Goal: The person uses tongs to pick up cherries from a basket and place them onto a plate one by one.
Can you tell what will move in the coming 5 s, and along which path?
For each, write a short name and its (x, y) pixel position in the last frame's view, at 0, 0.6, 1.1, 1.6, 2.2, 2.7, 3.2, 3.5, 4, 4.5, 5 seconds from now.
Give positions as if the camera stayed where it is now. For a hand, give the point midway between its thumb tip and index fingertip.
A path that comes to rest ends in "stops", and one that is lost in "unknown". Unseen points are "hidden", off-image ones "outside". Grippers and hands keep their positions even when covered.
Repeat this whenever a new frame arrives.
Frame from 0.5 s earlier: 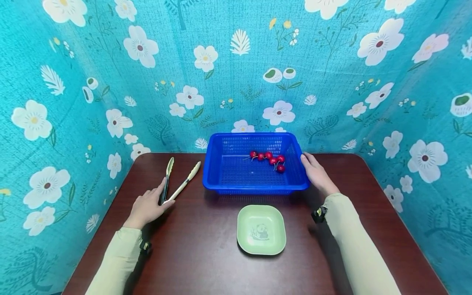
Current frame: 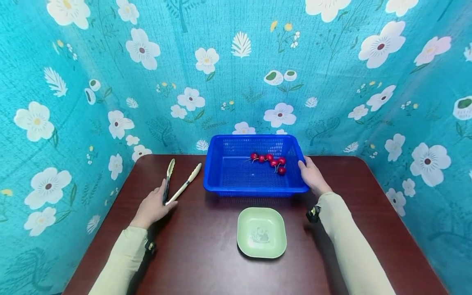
cream-tipped metal tongs: (175, 187) (175, 186) (175, 185) (174, 185) (165, 175) (171, 163) (193, 160) (206, 159) (224, 155) (233, 157) (242, 156)
left hand: (174, 191) (173, 191) (172, 190) (172, 189) (164, 178) (170, 166) (191, 163) (203, 162) (219, 158) (230, 157) (238, 155)

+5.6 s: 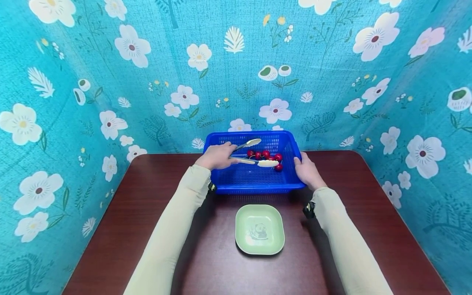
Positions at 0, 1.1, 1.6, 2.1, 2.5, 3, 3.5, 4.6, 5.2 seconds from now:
left hand: (242, 153) (248, 158) (248, 159) (247, 160) (248, 160) (247, 160) (245, 161) (243, 162) (241, 163)

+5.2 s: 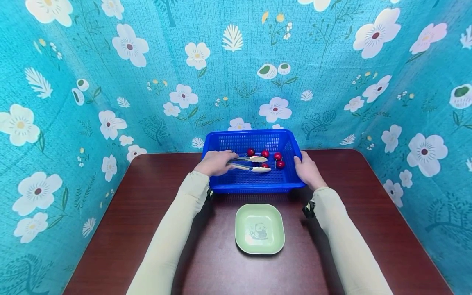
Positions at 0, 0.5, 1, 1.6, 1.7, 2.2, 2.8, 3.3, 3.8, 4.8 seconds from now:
cream-tipped metal tongs: (242, 163) (240, 165) (239, 165) (241, 164) (240, 163) (243, 161) (242, 160) (238, 163) (235, 170) (237, 187)
red cherry: (265, 166) (265, 167) (265, 166) (266, 164) (267, 163) (272, 159) (274, 154) (271, 155) (270, 163) (275, 180)
left hand: (241, 163) (239, 164) (238, 165) (238, 164) (239, 163) (242, 162) (238, 162) (233, 166) (229, 174) (228, 191)

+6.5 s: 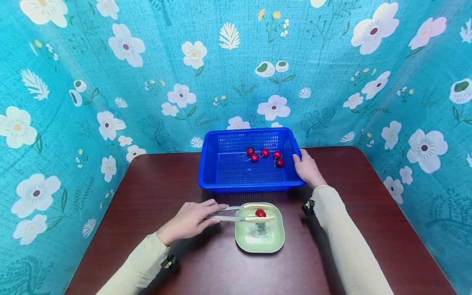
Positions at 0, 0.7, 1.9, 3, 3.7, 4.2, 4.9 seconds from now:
cream-tipped metal tongs: (235, 213) (236, 214) (237, 213) (237, 207) (233, 170) (234, 152) (241, 143)
left hand: (229, 215) (229, 216) (230, 214) (228, 209) (224, 174) (227, 155) (238, 143)

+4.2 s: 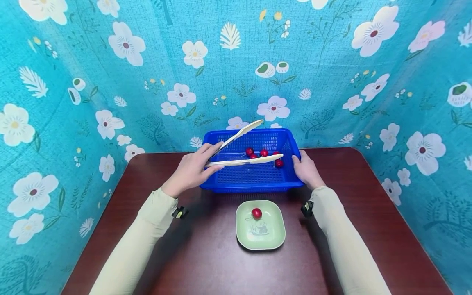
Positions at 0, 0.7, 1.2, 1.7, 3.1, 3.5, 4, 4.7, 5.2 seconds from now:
cream-tipped metal tongs: (234, 152) (241, 143) (245, 146) (250, 152) (246, 155) stops
left hand: (227, 155) (238, 143) (242, 146) (247, 151) (242, 153) stops

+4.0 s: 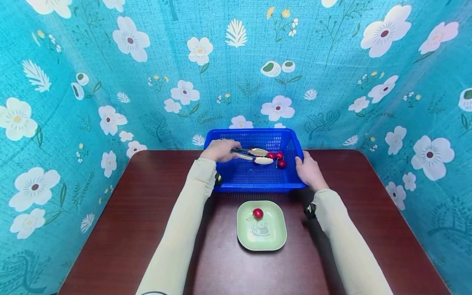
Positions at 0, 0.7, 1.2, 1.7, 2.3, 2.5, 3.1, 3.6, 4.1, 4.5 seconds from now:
cream-tipped metal tongs: (247, 154) (248, 154) (248, 153) (248, 150) (248, 148) (247, 149) (244, 151) (242, 159) (239, 164) (236, 172)
red cherry: (271, 156) (272, 155) (273, 154) (277, 151) (279, 147) (279, 147) (279, 149) (279, 156) (278, 161) (277, 170)
left hand: (244, 152) (245, 152) (244, 151) (244, 150) (242, 148) (241, 148) (237, 152) (233, 160) (229, 166) (226, 174)

